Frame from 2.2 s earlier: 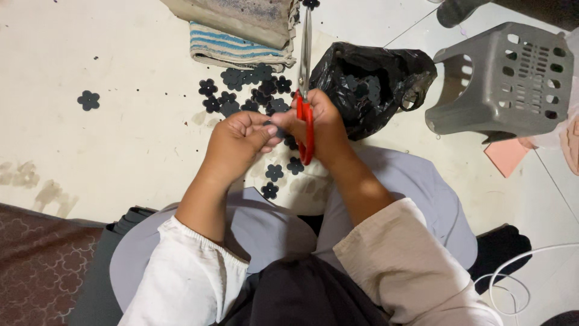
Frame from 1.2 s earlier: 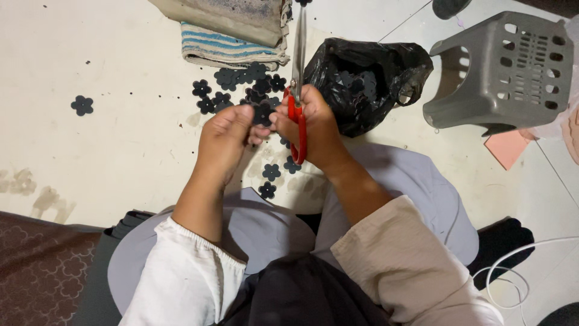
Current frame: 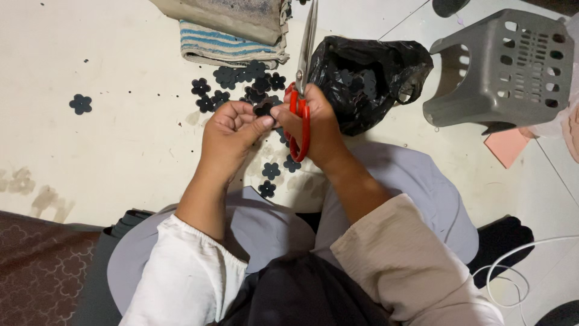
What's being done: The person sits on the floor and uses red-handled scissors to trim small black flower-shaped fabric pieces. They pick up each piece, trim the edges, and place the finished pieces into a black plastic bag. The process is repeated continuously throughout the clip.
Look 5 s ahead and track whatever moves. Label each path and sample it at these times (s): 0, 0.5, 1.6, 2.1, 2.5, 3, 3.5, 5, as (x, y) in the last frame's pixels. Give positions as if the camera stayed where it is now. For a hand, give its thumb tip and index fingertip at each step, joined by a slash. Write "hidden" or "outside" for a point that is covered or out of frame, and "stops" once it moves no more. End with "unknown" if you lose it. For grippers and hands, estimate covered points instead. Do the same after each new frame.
red-handled scissors: (300, 87) (300, 86) (332, 71) (289, 99) (295, 93) (282, 108) (301, 88) (409, 52)
black fabric flower: (271, 170) (271, 170) (272, 167) (255, 117) (265, 114) (265, 114) (266, 114) hidden
left hand: (264, 119)/(256, 111) (262, 119)/(256, 107) (267, 160)/(269, 156) (248, 117)/(246, 115) (264, 124)/(261, 108) (249, 111)/(257, 117) (251, 118)/(253, 110) (184, 84)/(151, 68)
right hand: (277, 112)/(287, 99) (278, 113)/(288, 100) (313, 78)/(335, 68) (274, 120)/(287, 101) (278, 119)/(290, 102) (275, 121)/(288, 102) (274, 112)/(289, 95) (380, 62)/(407, 58)

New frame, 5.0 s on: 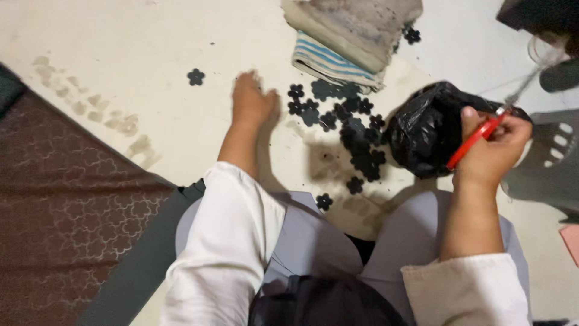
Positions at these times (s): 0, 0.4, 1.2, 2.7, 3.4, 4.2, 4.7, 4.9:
red-handled scissors: (500, 112) (479, 118) (393, 118) (397, 127) (402, 123) (356, 137) stops
black fabric flower: (195, 77) (201, 76) (339, 112) (360, 130) (357, 134) (321, 122) stops
left hand: (275, 81)/(253, 60) (205, 70)/(196, 51) (331, 99)/(338, 97) (345, 143)/(349, 130) (340, 144)/(341, 137) (318, 122)/(321, 116) (314, 125)/(321, 121) (315, 126)/(323, 122)
right hand: (466, 114)/(496, 118) (443, 117)/(470, 121) (360, 134)/(374, 121) (362, 138)/(379, 129) (364, 136)/(379, 128) (340, 159)/(372, 128) stops

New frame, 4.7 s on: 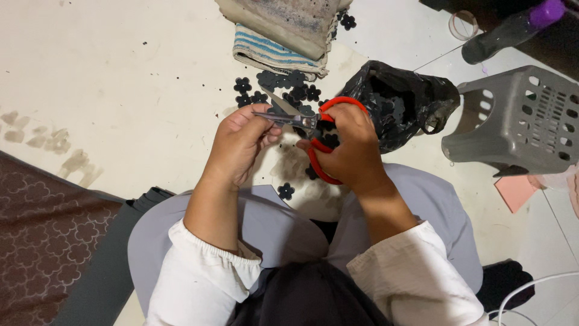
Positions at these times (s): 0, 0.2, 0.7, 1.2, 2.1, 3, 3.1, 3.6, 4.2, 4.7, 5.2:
red-handled scissors: (309, 123) (309, 122) (308, 123) (306, 122) (329, 117) (318, 114) (327, 109) (336, 107) (337, 107) (334, 106) (299, 124)
black fabric flower: (274, 115) (275, 116) (274, 118) (274, 117) (294, 138) (288, 136) (290, 132) (292, 122) (293, 129) (294, 130) (262, 108)
left hand: (268, 118)/(274, 113) (268, 119)/(276, 114) (266, 122)/(272, 114) (266, 118)/(271, 116) (283, 139)/(287, 137) (284, 124)/(285, 133) (284, 125)/(287, 131) (282, 126)/(286, 123) (287, 135)/(288, 129) (289, 137)/(290, 129) (262, 115)/(262, 116)
right hand: (297, 146)/(324, 113) (298, 145)/(324, 115) (294, 146)/(323, 118) (289, 147)/(322, 119) (304, 133)/(313, 122) (293, 132)/(304, 127) (299, 125)/(310, 120) (304, 121)/(315, 117) (305, 121)/(317, 118) (305, 123)/(315, 119) (286, 148)/(311, 121)

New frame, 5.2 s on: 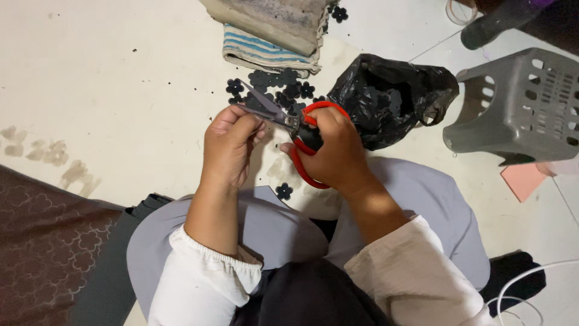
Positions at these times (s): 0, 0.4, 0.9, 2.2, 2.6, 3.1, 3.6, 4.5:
red-handled scissors: (292, 123) (293, 119) (293, 120) (292, 119) (330, 105) (312, 112) (309, 115) (328, 105)
black fabric flower: (254, 110) (253, 108) (255, 110) (260, 110) (284, 122) (275, 129) (268, 133) (281, 121)
left hand: (256, 116)/(255, 117) (252, 116)/(254, 119) (252, 119)/(258, 121) (257, 119)/(261, 116) (270, 129)/(273, 121) (271, 132)/(273, 129) (246, 115)/(263, 126) (274, 131)/(267, 124)
right hand: (281, 149)/(305, 120) (282, 144)/(308, 115) (279, 143)/(309, 117) (278, 135)/(307, 118) (304, 121)/(309, 120) (287, 133)/(299, 122) (282, 137)/(293, 129) (301, 118)/(305, 117)

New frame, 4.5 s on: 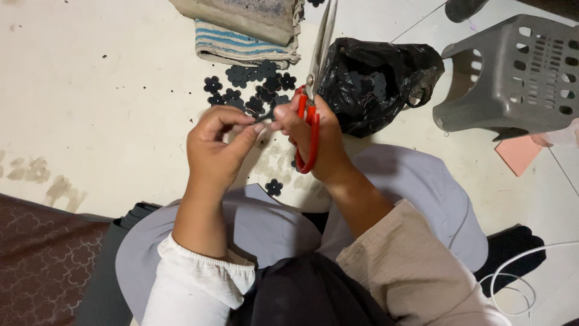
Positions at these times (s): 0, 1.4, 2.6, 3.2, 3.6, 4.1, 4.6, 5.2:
red-handled scissors: (309, 96) (294, 107) (324, 79) (324, 85) (315, 90) (299, 100) (300, 98) (309, 94)
black fabric flower: (235, 103) (235, 103) (235, 98) (261, 113) (274, 113) (269, 121) (265, 121) (262, 119)
left hand: (257, 129)/(249, 122) (256, 125)/(254, 120) (248, 96)/(239, 97) (252, 121)/(253, 116) (262, 131)/(258, 103) (258, 117)/(261, 118) (257, 115)/(260, 117) (264, 124)/(259, 101)
right hand: (283, 113)/(288, 110) (267, 121)/(279, 111) (307, 92)/(320, 82) (296, 96)/(303, 102) (284, 113)/(298, 108) (276, 121)/(286, 116) (277, 126)/(287, 113) (279, 118)/(291, 112)

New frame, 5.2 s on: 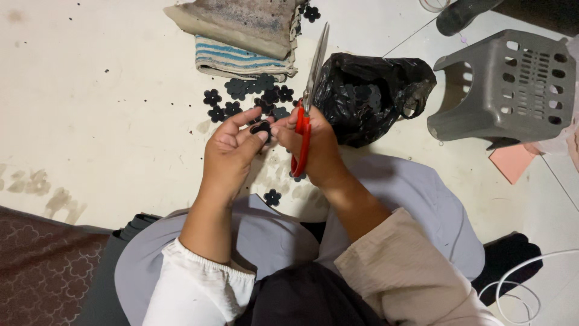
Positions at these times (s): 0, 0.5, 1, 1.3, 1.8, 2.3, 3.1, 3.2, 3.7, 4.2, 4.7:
red-handled scissors: (307, 106) (316, 100) (411, 66) (371, 72) (349, 80) (312, 119) (305, 124) (306, 123) (303, 120) (285, 129) (296, 117)
black fabric flower: (261, 130) (271, 123) hidden hidden hidden hidden hidden hidden hidden hidden hidden
black fabric flower: (216, 114) (216, 114) (216, 114) (214, 115) (232, 126) (269, 153) (267, 153) (268, 149) (266, 147) (258, 157) (264, 146)
left hand: (262, 135)/(258, 112) (237, 122)/(232, 117) (225, 114)/(209, 98) (221, 110)/(211, 105) (239, 109)/(226, 96) (279, 147)/(272, 142) (250, 138)/(255, 134) (272, 148)/(263, 130) (244, 134)/(262, 136) (238, 129)/(252, 137) (235, 129)/(244, 144)
right hand: (278, 129)/(289, 123) (289, 121)/(300, 114) (376, 75)/(397, 77) (343, 81)/(361, 81) (322, 86)/(337, 85) (291, 140)/(301, 132) (289, 149)/(300, 139) (287, 147)/(298, 138) (285, 142)/(295, 135) (274, 152)/(282, 142) (279, 140)/(288, 131)

